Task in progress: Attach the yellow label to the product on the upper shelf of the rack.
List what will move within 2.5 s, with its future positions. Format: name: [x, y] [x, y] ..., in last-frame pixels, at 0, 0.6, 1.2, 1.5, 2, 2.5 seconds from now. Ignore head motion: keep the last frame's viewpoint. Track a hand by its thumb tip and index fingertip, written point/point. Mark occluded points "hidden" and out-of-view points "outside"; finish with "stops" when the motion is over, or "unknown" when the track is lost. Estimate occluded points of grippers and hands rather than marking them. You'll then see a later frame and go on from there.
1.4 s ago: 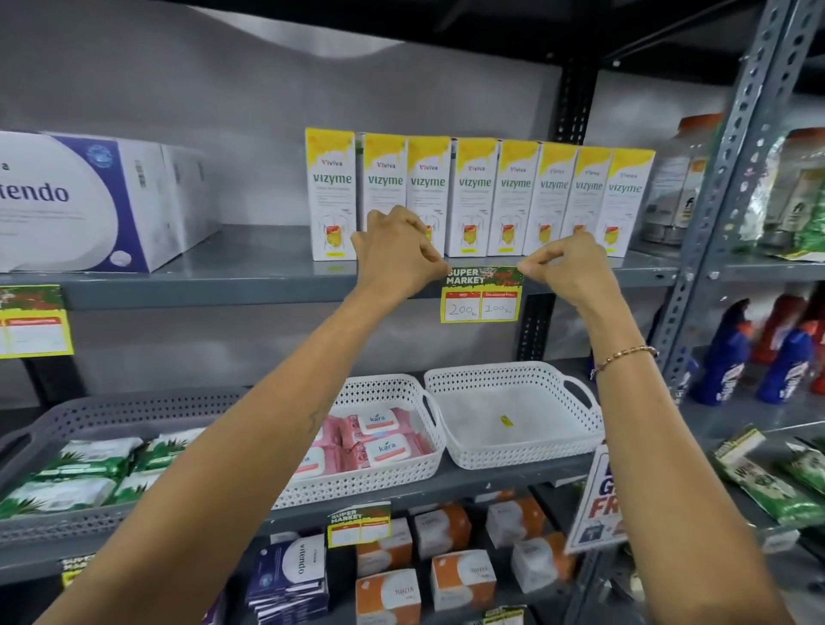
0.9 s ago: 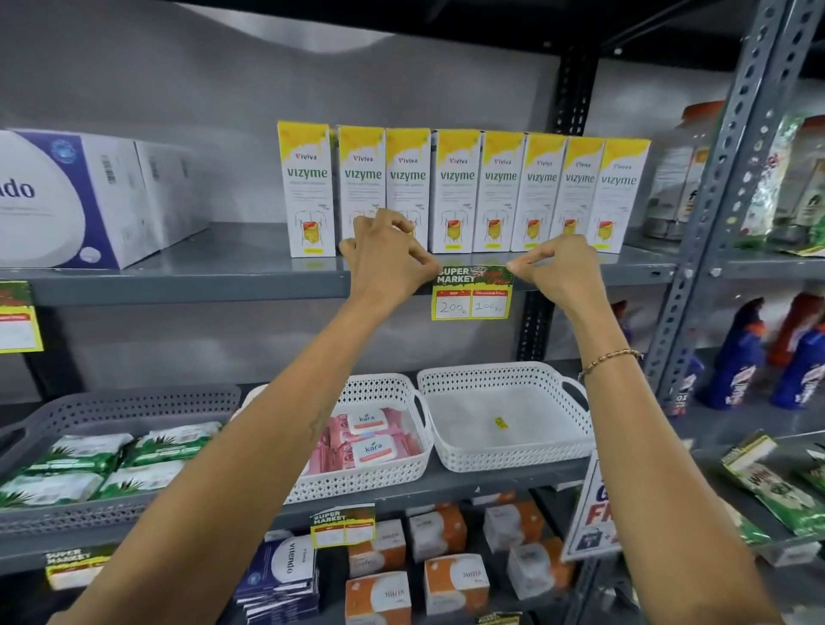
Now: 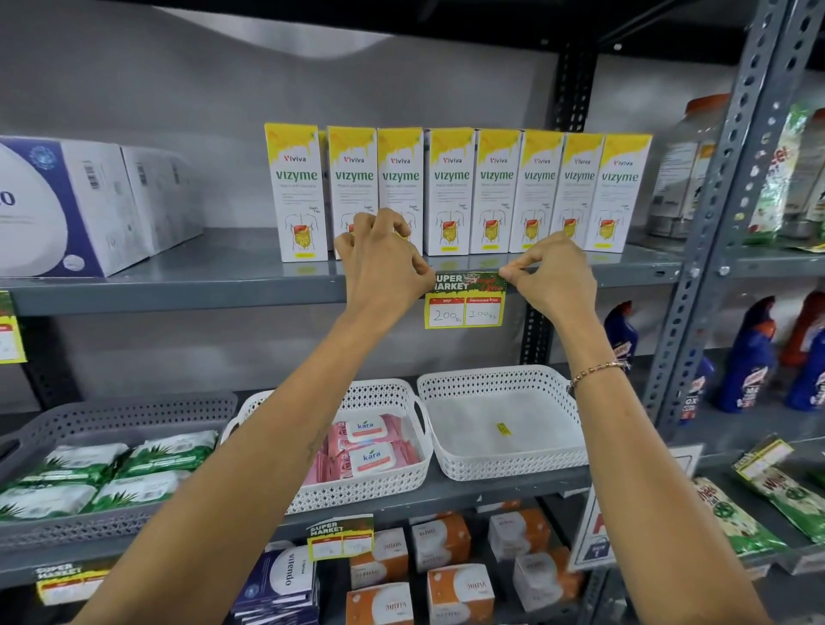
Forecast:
left hand: [422, 267]/[420, 270] [430, 274]/[422, 270] [474, 271]/[444, 266] [447, 278]/[439, 266] [436, 287]/[434, 265] [457, 274]/[436, 272]
right hand: [502, 264]/[508, 271] [501, 266]/[517, 269] [464, 270]/[485, 264] [490, 271]/[498, 262] [497, 269]/[499, 261] [484, 274]/[498, 264]

